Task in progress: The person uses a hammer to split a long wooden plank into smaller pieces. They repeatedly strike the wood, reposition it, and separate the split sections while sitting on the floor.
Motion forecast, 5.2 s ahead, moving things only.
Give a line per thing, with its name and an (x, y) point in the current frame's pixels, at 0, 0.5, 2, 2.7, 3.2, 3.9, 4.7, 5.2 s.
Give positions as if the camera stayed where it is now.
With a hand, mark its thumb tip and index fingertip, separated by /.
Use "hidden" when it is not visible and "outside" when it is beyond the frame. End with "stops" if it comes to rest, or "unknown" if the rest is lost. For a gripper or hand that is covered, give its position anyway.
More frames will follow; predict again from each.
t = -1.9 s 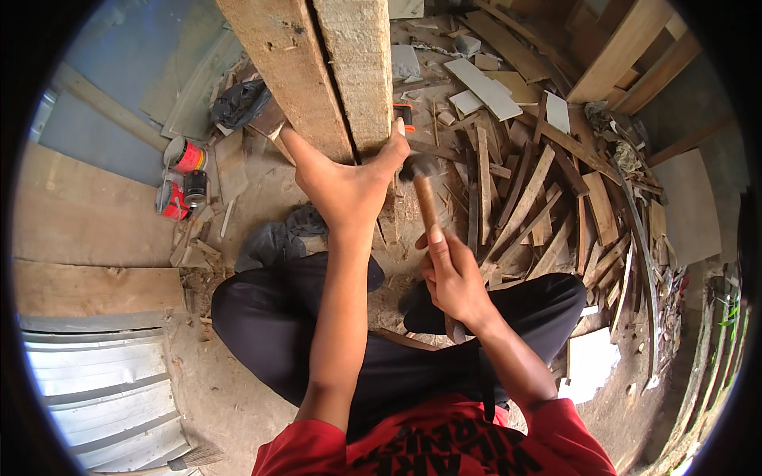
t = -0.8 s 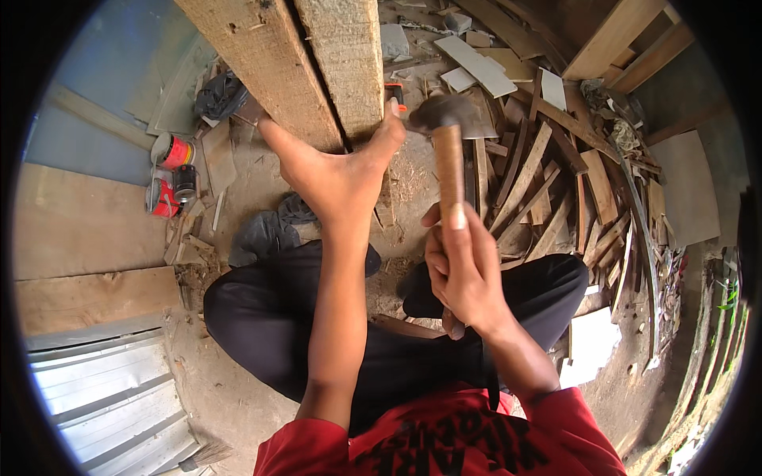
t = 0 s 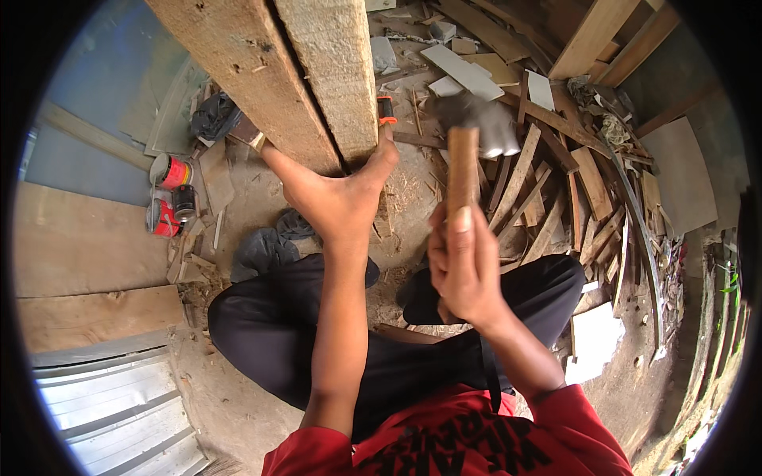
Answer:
claw hammer with wooden handle: (462, 181) (413, 225) (446, 200) (446, 208) (433, 190) (416, 185) (392, 183) (412, 159)
long two-part wooden plank: (312, 95) (297, 93) (296, 101) (311, 97) (304, 87) (320, 87) (295, 83) (295, 89)
left hand: (387, 134)/(290, 118) (374, 130)/(279, 113) (370, 134)/(268, 115) (352, 132)/(282, 79) (339, 90)/(282, 63) (354, 80)/(294, 57) (314, 72)/(266, 56) (317, 77)/(265, 58)
right hand: (452, 215)/(431, 231) (418, 233)/(410, 254) (450, 216)/(429, 245) (441, 230)/(438, 233) (433, 217)/(441, 204) (410, 202)/(426, 188) (392, 198)/(402, 174) (388, 183)/(401, 159)

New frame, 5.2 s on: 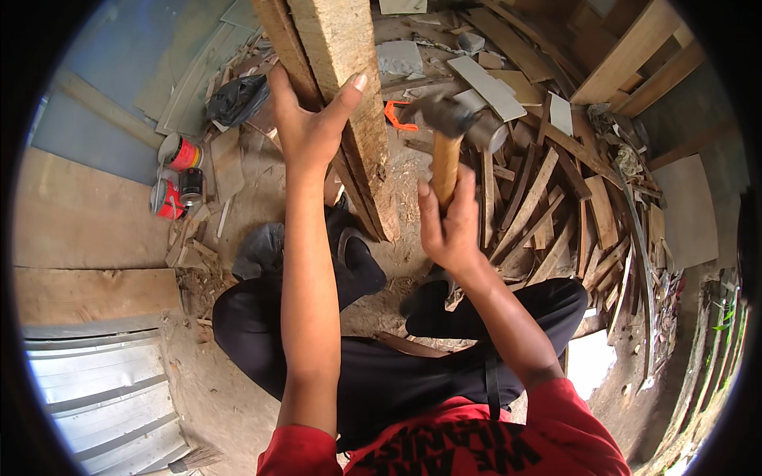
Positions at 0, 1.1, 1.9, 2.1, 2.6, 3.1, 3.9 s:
claw hammer with wooden handle: (444, 176) (421, 210) (454, 183) (438, 208) (416, 204) (451, 205) (423, 207)
long two-part wooden plank: (336, 88) (330, 80) (345, 75) (335, 78) (367, 81) (339, 83) (333, 83)
left hand: (362, 79)/(305, 50) (364, 79)/(313, 48) (372, 81)/(325, 49) (366, 80)/(318, 45) (398, 93)/(346, 46) (366, 81)/(320, 47) (361, 78)/(316, 47)
right hand: (417, 197)/(432, 175) (414, 222)/(425, 220) (428, 198)/(435, 197) (426, 219)/(434, 218) (410, 222)/(420, 216) (434, 219)/(442, 218) (417, 220)/(429, 223)

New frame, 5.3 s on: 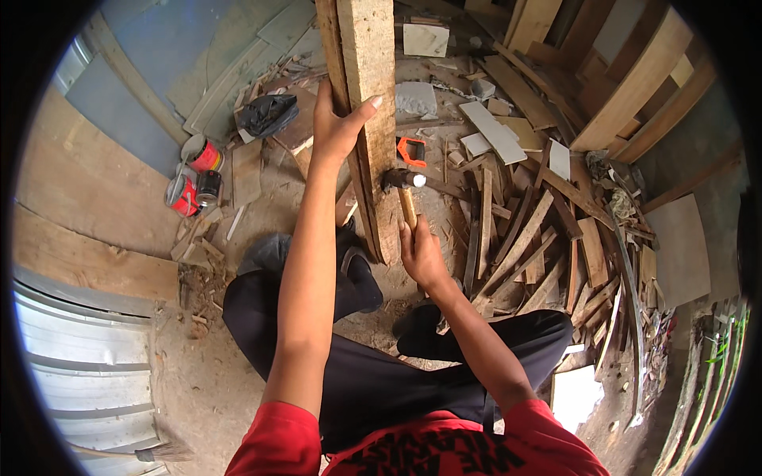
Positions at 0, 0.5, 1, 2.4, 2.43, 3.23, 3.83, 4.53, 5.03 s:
claw hammer with wooden handle: (410, 214) (406, 234) (445, 222) (433, 273) (444, 257) (573, 226) (575, 232) (396, 248) (431, 230)
long two-part wooden plank: (363, 101) (351, 98) (360, 102) (369, 100) (369, 94) (347, 102) (334, 105) (321, 88) (326, 96)
left hand: (380, 97)/(354, 72) (364, 100)/(338, 77) (375, 97)/(349, 74) (402, 94)/(350, 76) (403, 91)/(349, 74) (381, 94)/(325, 87) (370, 86)/(304, 92) (354, 81)/(292, 88) (349, 79)/(289, 84)
right hand: (402, 227)/(413, 225) (405, 252)/(416, 247) (434, 230)/(436, 238) (438, 278)/(435, 274) (445, 269)/(440, 265) (579, 237)/(536, 222) (579, 239)/(539, 223) (408, 266)/(391, 285) (422, 250)/(434, 246)

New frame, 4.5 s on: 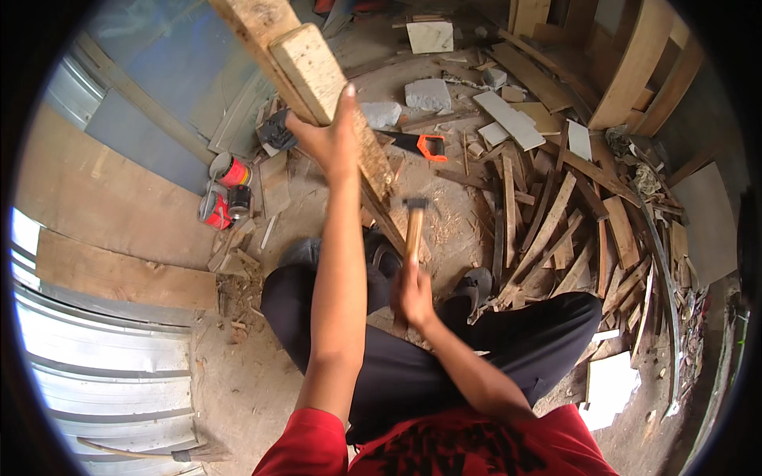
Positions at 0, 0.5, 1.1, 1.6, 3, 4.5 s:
claw hammer with wooden handle: (413, 240) (446, 220) (436, 216) (449, 253) (508, 169) (484, 39)
long two-part wooden plank: (321, 101) (328, 108) (353, 117) (355, 114) (389, 106) (371, 95)
left hand: (349, 90)/(296, 104) (345, 89)/(294, 101) (380, 96)/(320, 96) (383, 99)/(326, 96) (415, 119)/(384, 93) outside
right hand: (426, 256)/(412, 276) (439, 239)/(450, 235) (428, 240)/(442, 235) (438, 262)/(432, 275) (506, 178)/(498, 171) (507, 109)/(506, 77)

